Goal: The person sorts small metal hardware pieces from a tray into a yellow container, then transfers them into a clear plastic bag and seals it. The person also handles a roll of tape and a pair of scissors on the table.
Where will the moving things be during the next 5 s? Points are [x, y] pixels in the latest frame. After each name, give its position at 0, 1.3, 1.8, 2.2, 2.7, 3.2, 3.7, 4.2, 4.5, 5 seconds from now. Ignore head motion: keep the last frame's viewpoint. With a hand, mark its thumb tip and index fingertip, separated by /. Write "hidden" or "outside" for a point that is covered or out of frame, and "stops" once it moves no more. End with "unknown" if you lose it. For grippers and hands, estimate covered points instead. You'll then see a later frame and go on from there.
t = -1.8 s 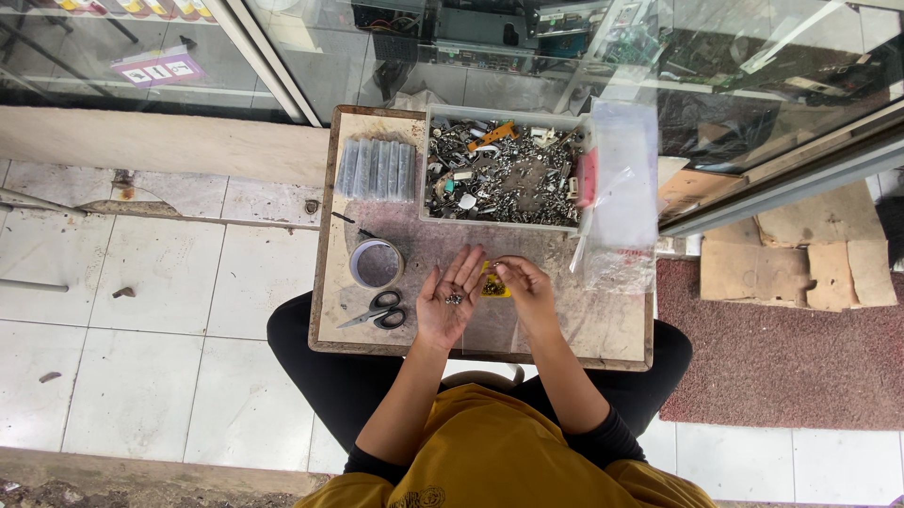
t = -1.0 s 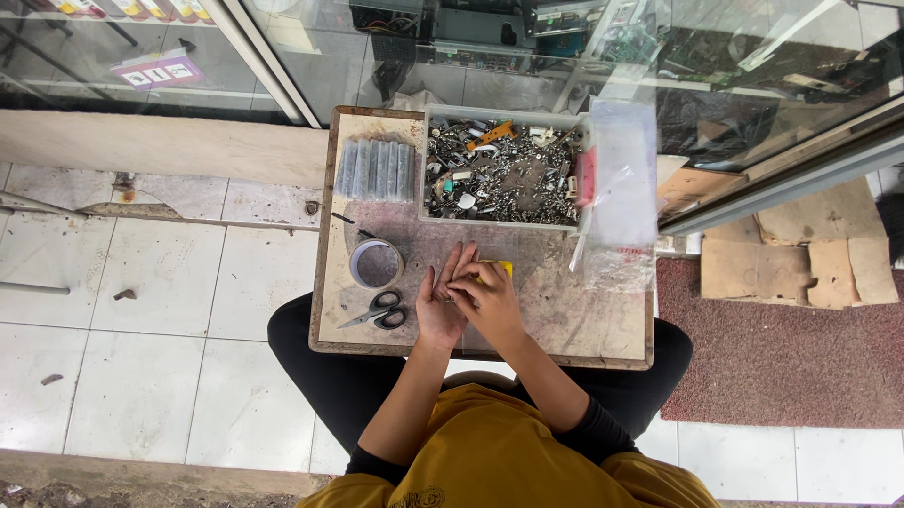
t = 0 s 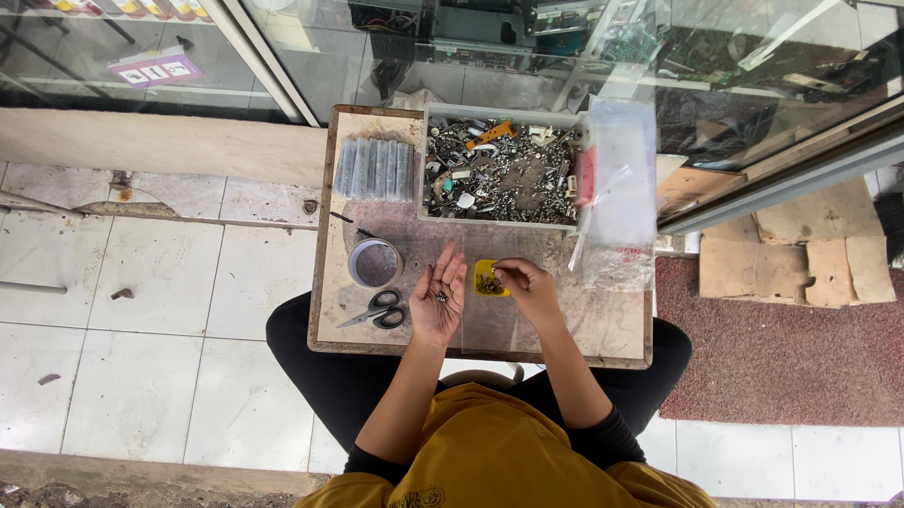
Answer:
handful of small screws: [441, 296] [448, 295] [449, 291] [451, 291] [453, 292] [452, 294] [448, 296] [470, 291] [484, 288] hidden
left hand: [429, 269]/[450, 245] [430, 266]/[454, 241] [431, 264]/[455, 236] [431, 264]/[455, 237] [430, 261]/[457, 235] [434, 264]/[460, 238] [429, 259]/[450, 235] [434, 264]/[461, 240] [423, 262]/[454, 239] [408, 268]/[431, 244]
right hand: [497, 273]/[496, 264] [455, 299]/[458, 290] [455, 299]/[461, 293] [460, 300]/[465, 294] [460, 302]/[460, 283] [463, 292]/[462, 286] [482, 289]/[477, 281] [454, 300]/[457, 298] [477, 286]/[477, 282] [509, 214]/[507, 195]

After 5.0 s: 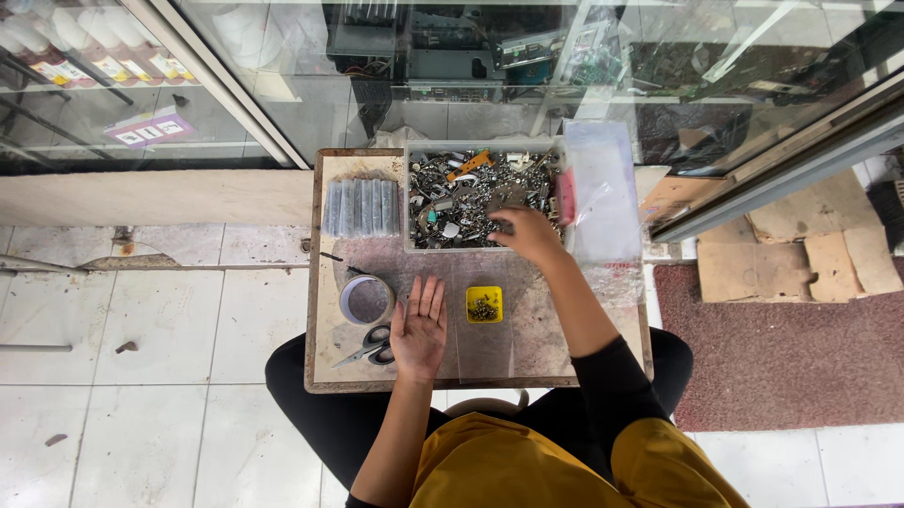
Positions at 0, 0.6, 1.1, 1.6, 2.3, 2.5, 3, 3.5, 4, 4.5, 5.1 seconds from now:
handful of small screws: hidden [500, 223] [456, 288] [447, 311] [442, 316] [441, 319] stops
left hand: [398, 303]/[420, 277] [401, 304]/[422, 279] [443, 265]/[460, 242] [436, 285]/[459, 260] [425, 291]/[450, 264] [429, 294]/[453, 268] [430, 293]/[455, 267] [429, 289]/[461, 269] [427, 291]/[461, 271] [422, 294]/[453, 270] [424, 296]/[447, 269]
right hand: [494, 241]/[490, 223] [495, 237]/[488, 230] [467, 275]/[452, 273] [461, 303]/[455, 295] [454, 307]/[454, 294] [453, 311]/[454, 306] [461, 302]/[461, 298] [454, 311]/[449, 299] [458, 313]/[460, 306] [468, 304]/[469, 298] [452, 312]/[451, 309]

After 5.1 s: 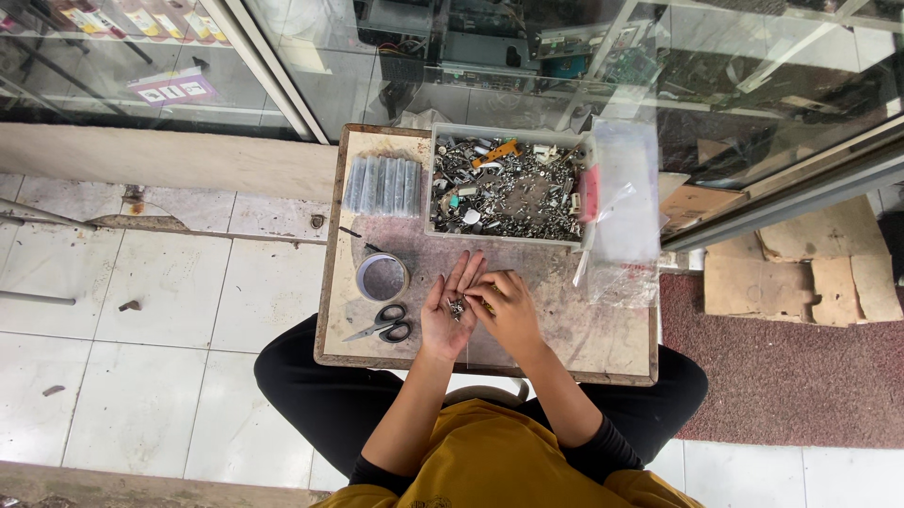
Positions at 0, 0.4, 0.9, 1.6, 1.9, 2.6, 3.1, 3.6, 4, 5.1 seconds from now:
small yellow container: [490, 301] [490, 301] [490, 301] [490, 301] [490, 301] [490, 301] [490, 301] [490, 301] [523, 285] [561, 277]
clear plastic bag: [489, 344] [489, 344] [489, 344] [489, 344] [489, 344] [489, 344] [489, 344] [489, 344] [497, 326] [493, 312]
handful of small screws: [455, 308] [456, 311] [450, 308] [457, 312] [449, 307] [451, 306] [488, 254] [525, 203] hidden hidden
left hand: [442, 278]/[467, 254] [448, 280]/[472, 256] [440, 277]/[458, 254] [449, 284]/[471, 268] [438, 282]/[463, 263] [439, 282]/[462, 262] [480, 290]/[472, 260] [506, 316]/[490, 269] [499, 335]/[477, 276] [475, 314]/[484, 305]
right hand: [469, 296]/[469, 293] [462, 307]/[463, 300] [496, 294]/[494, 284] [475, 302]/[473, 295] [498, 285]/[494, 281] [496, 289]/[493, 285] [489, 274]/[471, 254] [512, 203]/[512, 195] [507, 306]/[517, 266] [501, 316]/[503, 307]

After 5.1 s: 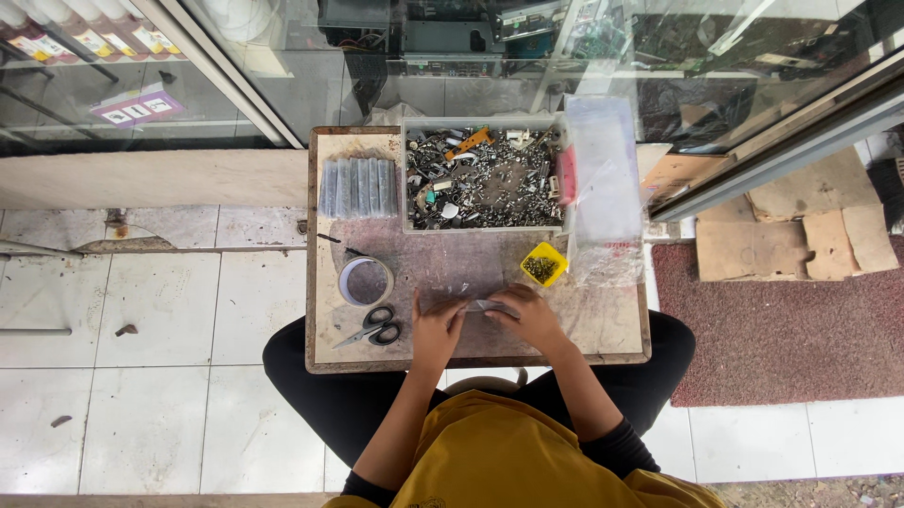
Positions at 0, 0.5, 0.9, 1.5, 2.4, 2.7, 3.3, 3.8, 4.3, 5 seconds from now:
small yellow container: [544, 264] [544, 264] [544, 264] [544, 264] [543, 265] [541, 278] [512, 326] [507, 315] [507, 285] [496, 272]
clear plastic bag: [480, 306] [474, 307] [475, 307] [473, 311] [494, 304] [491, 299] [489, 291] [484, 290] [470, 271] [473, 279]
left hand: [463, 310]/[471, 300] [476, 315]/[471, 302] [461, 310]/[463, 309] [473, 319]/[468, 319] [491, 320]/[490, 319] [488, 322]/[488, 320] [484, 307]/[491, 303] [486, 309]/[494, 298] [485, 282]/[493, 272] [479, 272]/[482, 262]
right hand: [489, 309]/[490, 300] [494, 298]/[490, 297] [485, 305]/[485, 292] [480, 310]/[482, 305] [530, 282]/[548, 252] [529, 298]/[555, 263] [510, 350]/[515, 304] [506, 337]/[509, 293] [508, 309]/[506, 268] [495, 291]/[503, 264]

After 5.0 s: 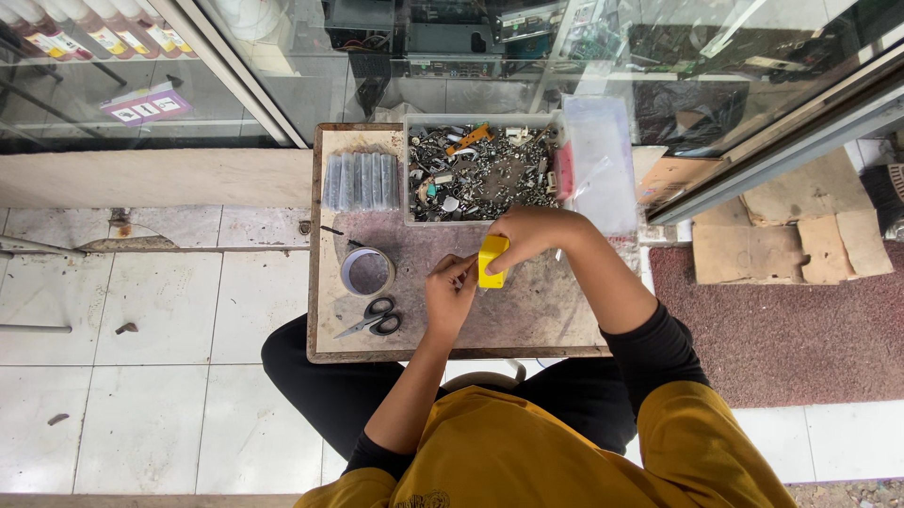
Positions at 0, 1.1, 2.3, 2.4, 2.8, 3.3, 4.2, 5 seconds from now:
small yellow container: [493, 261] [522, 257] [533, 247] stops
clear plastic bag: [470, 272] [488, 271] [505, 270] [499, 272] [499, 254] [475, 258] [482, 264] [486, 260]
left hand: [476, 263]/[479, 254] [477, 271]/[483, 262] [460, 285]/[470, 284] [458, 283]/[467, 283] [455, 276]/[469, 280] [463, 286]/[460, 275] [458, 276]/[463, 281] [479, 288]/[479, 279]
right hand: [492, 278]/[500, 254] [498, 280]/[489, 240] [527, 261]/[514, 257] [507, 276]/[491, 255] [487, 289]/[479, 285] [482, 289]/[482, 282] [492, 280]/[487, 281] [505, 291]/[499, 270]

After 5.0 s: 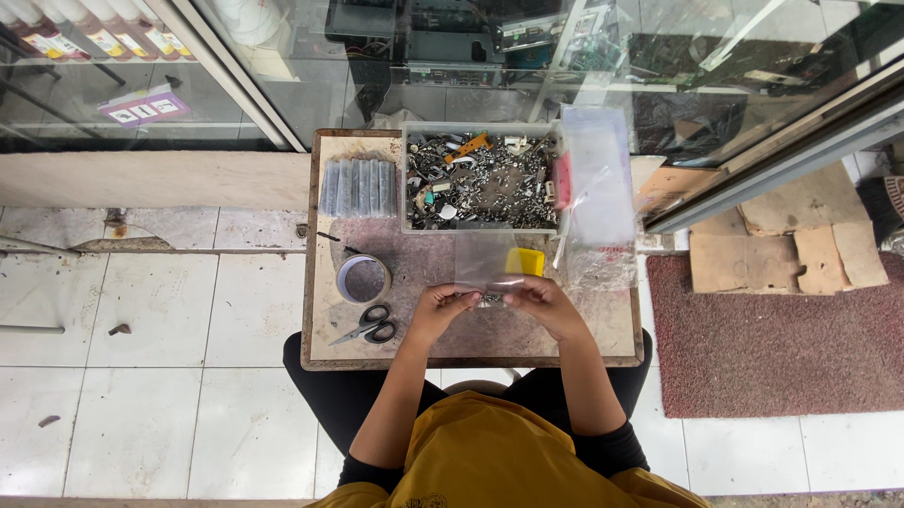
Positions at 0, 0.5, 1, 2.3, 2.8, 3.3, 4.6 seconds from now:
clear plastic bag: [486, 268] [489, 284] [482, 291] [471, 277] stops
left hand: [478, 296]/[478, 287] [473, 301]/[475, 297] [459, 317]/[460, 315] [459, 323]/[460, 317] [453, 317]/[450, 318] stops
right hand: [505, 300]/[499, 279] [499, 292]/[495, 281] [493, 291]/[491, 283] [487, 322]/[486, 321] [494, 317]/[495, 317] [474, 325]/[470, 323] [496, 320]/[493, 315]

